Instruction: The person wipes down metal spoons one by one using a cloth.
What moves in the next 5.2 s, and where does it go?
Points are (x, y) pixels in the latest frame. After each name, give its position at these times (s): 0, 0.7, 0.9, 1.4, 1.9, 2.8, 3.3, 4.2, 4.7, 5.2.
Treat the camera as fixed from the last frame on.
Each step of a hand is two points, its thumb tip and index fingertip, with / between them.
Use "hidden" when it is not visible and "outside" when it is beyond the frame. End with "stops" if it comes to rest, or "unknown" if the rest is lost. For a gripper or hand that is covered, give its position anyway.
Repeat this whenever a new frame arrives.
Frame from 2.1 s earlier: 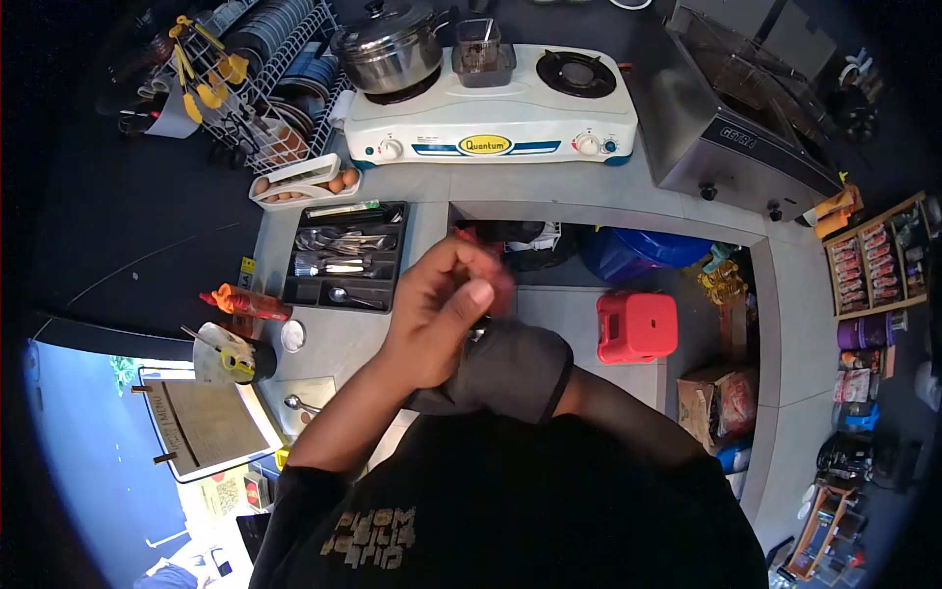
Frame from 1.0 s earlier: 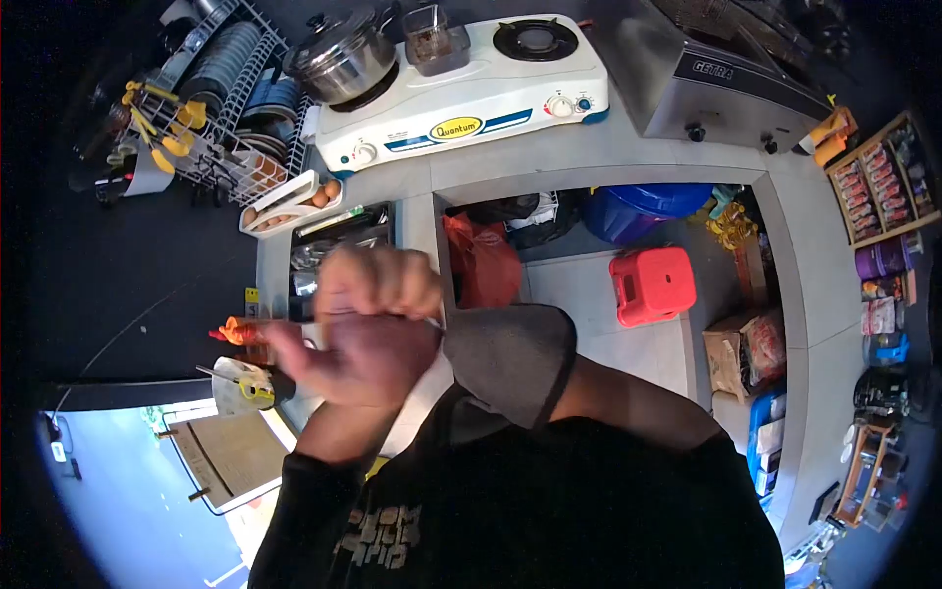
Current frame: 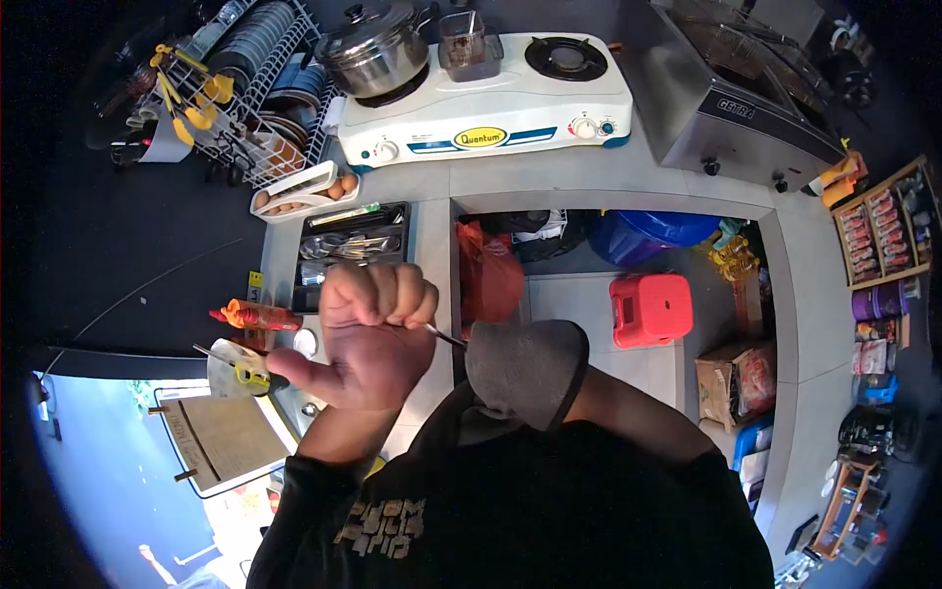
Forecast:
dark grey cloth: (525, 374) (519, 360) (531, 366) (529, 356) (532, 365) (543, 367) (566, 319) (570, 319) (587, 291) (573, 294)
long metal spoon: (445, 336) (451, 329) (453, 333) (461, 330) (465, 329) (555, 286) (588, 271) (537, 304) (541, 324) (529, 327)
left hand: (250, 365)/(361, 317) (290, 392)/(398, 324) (278, 394)/(391, 322) (305, 398)/(412, 322) (297, 373)/(410, 319) (349, 402)/(476, 356) (494, 323)/(475, 313) (507, 343)/(495, 360) (522, 344)/(506, 373) (514, 346)/(502, 370)
right hand: (481, 388)/(488, 370) (483, 375)/(485, 353) (490, 377)/(489, 358) (492, 365)/(496, 350) (495, 377)/(497, 356) (503, 386)/(502, 368) (526, 331)/(529, 296) (545, 319)/(551, 279) (552, 296)/(571, 271) (541, 307)/(547, 252)

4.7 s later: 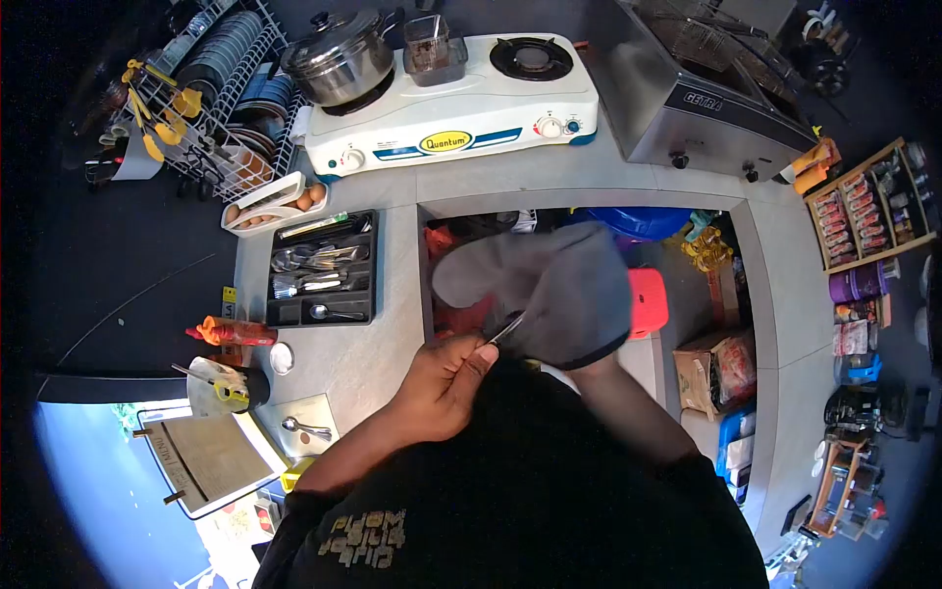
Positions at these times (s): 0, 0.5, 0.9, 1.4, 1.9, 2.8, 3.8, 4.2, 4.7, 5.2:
dark grey cloth: (552, 292) (537, 296) (576, 298) (561, 317) (553, 322) (531, 340) (578, 332) (526, 372) (536, 374) (531, 378)
long metal spoon: (508, 327) (496, 331) (512, 342) (520, 309) (529, 273) (514, 271) (568, 273) (469, 301) (471, 301) (444, 298)
left hand: (489, 349)/(476, 378) (482, 351)/(472, 375) (487, 355)/(480, 384) (501, 374)/(472, 387) (502, 366)/(490, 392) (498, 356)/(490, 381) (516, 358)/(507, 373) (464, 292)/(476, 302) (475, 322)/(480, 320) (419, 283)/(439, 286)
right hand: (517, 298)/(535, 273) (506, 310)/(509, 255) (523, 295)/(541, 252) (508, 315)/(549, 247) (509, 327)/(521, 270) (479, 362)/(474, 331) (524, 339)/(533, 320) (490, 371)/(477, 357) (485, 380)/(477, 369) (480, 387)/(468, 365)

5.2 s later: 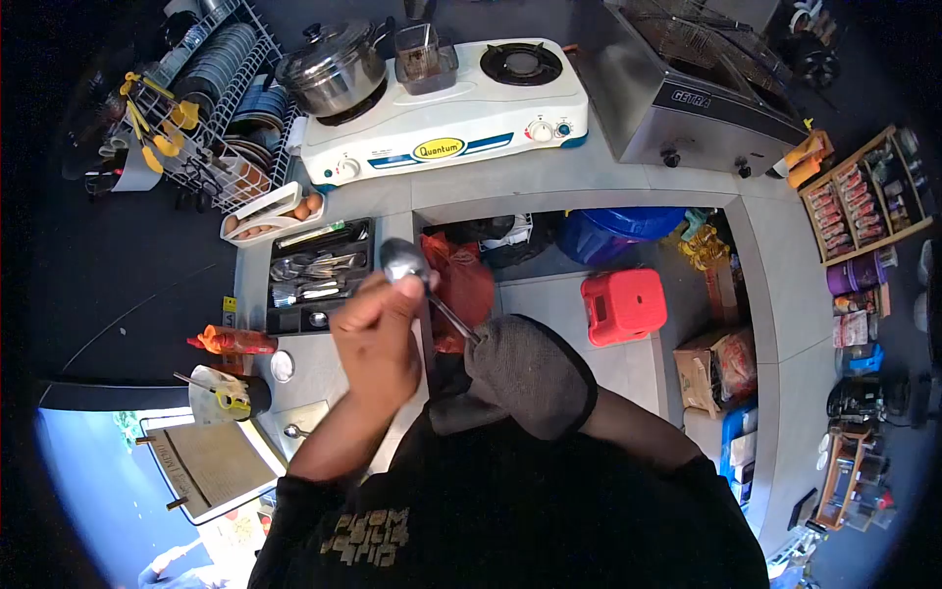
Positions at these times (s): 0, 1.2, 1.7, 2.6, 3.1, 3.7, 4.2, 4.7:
dark grey cloth: (525, 377) (510, 358) (543, 322) (512, 241) (507, 214) (518, 188) (520, 175) (491, 234)
long metal spoon: (434, 297) (442, 313) (441, 317) (459, 253) (486, 176) (492, 151) (499, 104) (393, 156)
left hand: (410, 284)/(429, 286) (456, 323)/(457, 327) (440, 324)/(460, 331) (437, 273)/(444, 292) (462, 229)/(460, 249) (479, 192)/(478, 213) (483, 169)/(500, 177) (414, 153)/(426, 168)
right hand: (475, 386)/(463, 365) (471, 362)/(462, 333) (471, 333)/(461, 309) (481, 262)/(484, 227) (470, 226)/(475, 207) (488, 190)/(487, 176) (494, 181)/(488, 174) (451, 232)/(433, 231)

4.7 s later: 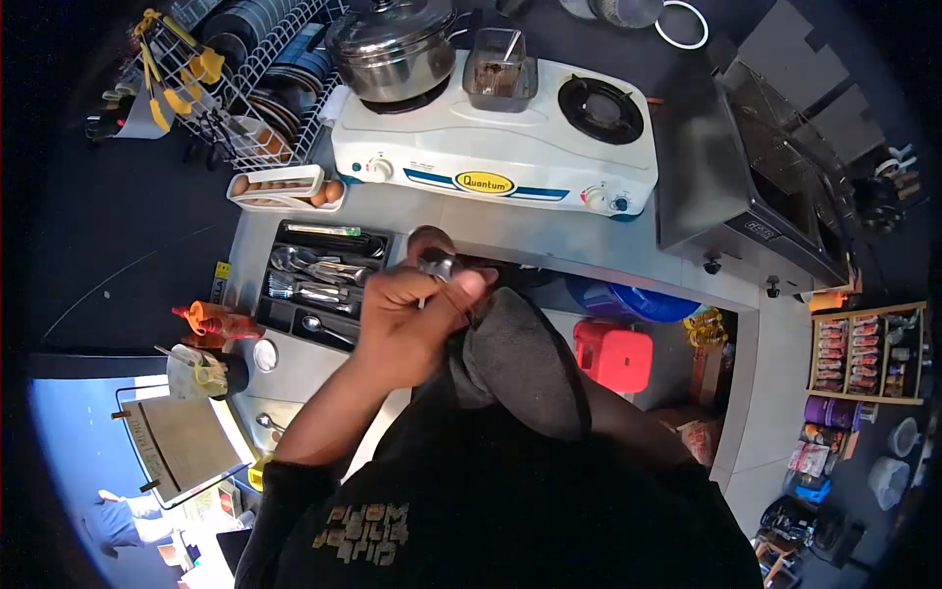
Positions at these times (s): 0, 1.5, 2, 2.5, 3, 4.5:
dark grey cloth: (523, 364) (506, 320) (508, 346) (522, 330) (592, 275) (609, 300)
long metal spoon: (445, 274) (493, 308) (474, 358) (544, 282) (621, 221) (317, 327)
left hand: (472, 284)/(480, 303) (453, 359)/(453, 363) (465, 375)/(460, 389) (504, 342)/(507, 360) (567, 281)/(574, 291) (333, 334)/(332, 339)
right hand: (483, 348)/(463, 337) (475, 347)/(493, 300) (523, 321)/(501, 295) (527, 324)/(504, 322) (573, 296)/(566, 269) (573, 309)/(568, 273)

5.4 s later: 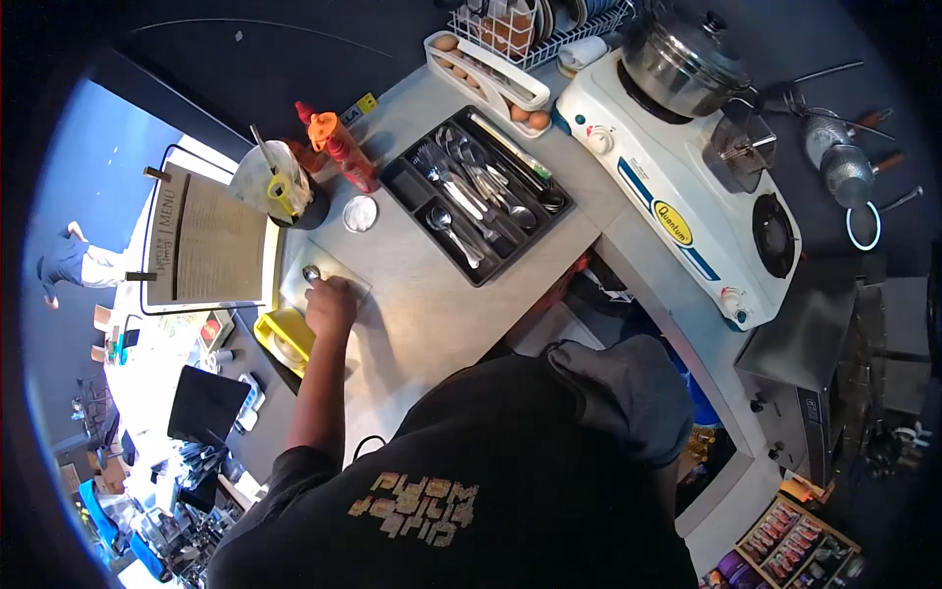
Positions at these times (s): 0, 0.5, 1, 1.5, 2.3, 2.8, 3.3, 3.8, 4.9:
dark grey cloth: (630, 395) (637, 400) (648, 396) (687, 394) (712, 405) (677, 385) (659, 419) (696, 454) (690, 419)
metal spoon: (312, 277) (319, 281) (324, 283) (322, 282) (322, 279) hidden hidden hidden (665, 388)
left hand: (343, 285)/(323, 287) (336, 299)/(323, 304) (336, 303)/(323, 305) (342, 303)/(328, 305) (330, 299)/(324, 302) (442, 421)/(464, 433) outside (616, 349)/(604, 388) (643, 421)/(626, 432)
right hand: (625, 374)/(633, 349) (615, 382)/(621, 359) (635, 383)/(639, 362) (689, 390)/(691, 374) (713, 395)/(713, 383) (665, 390)/(663, 371) (629, 421)/(630, 400) (664, 459)/(676, 444) (674, 397)/(683, 385)

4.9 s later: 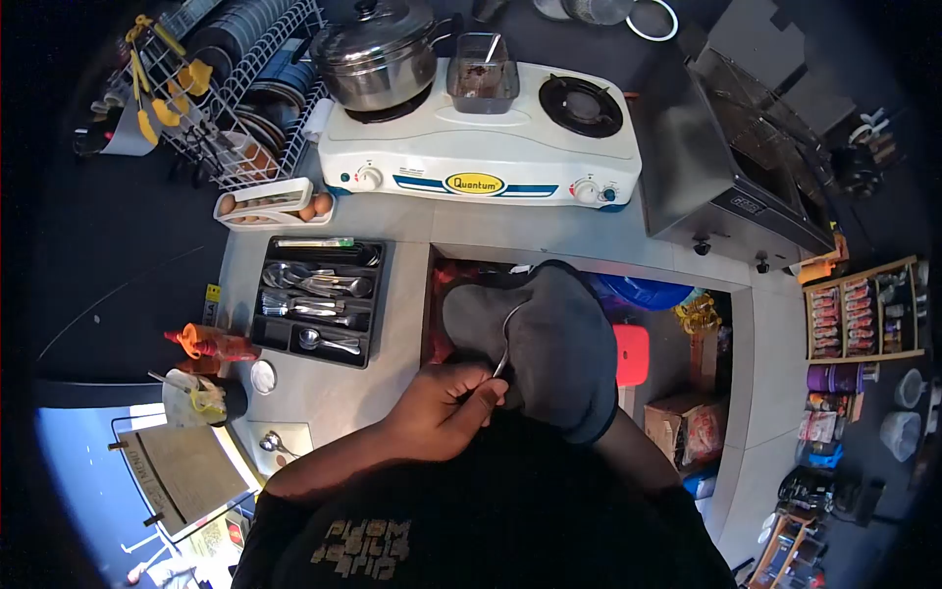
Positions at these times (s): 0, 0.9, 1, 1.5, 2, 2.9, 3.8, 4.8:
dark grey cloth: (548, 346) (554, 351) (558, 350) (552, 358) (543, 346) (559, 362) (559, 364) (530, 337)
metal spoon: (506, 339) (518, 348) (523, 347) (509, 370) (515, 347) (516, 357) (515, 360) (488, 345)
left hand: (497, 386)/(496, 405) (509, 386)/(500, 399) (511, 385)/(504, 397) (508, 391)/(491, 406) (502, 382)/(483, 399) (502, 387)/(484, 403) (505, 384)/(491, 395) (493, 363)/(495, 379)
right hand: (508, 343)/(508, 326) (521, 365)/(518, 325) (517, 368)/(519, 325) (526, 363)/(522, 332) (509, 338)/(507, 296) (516, 360)/(520, 309) (516, 357)/(520, 315) (495, 345)/(484, 305)

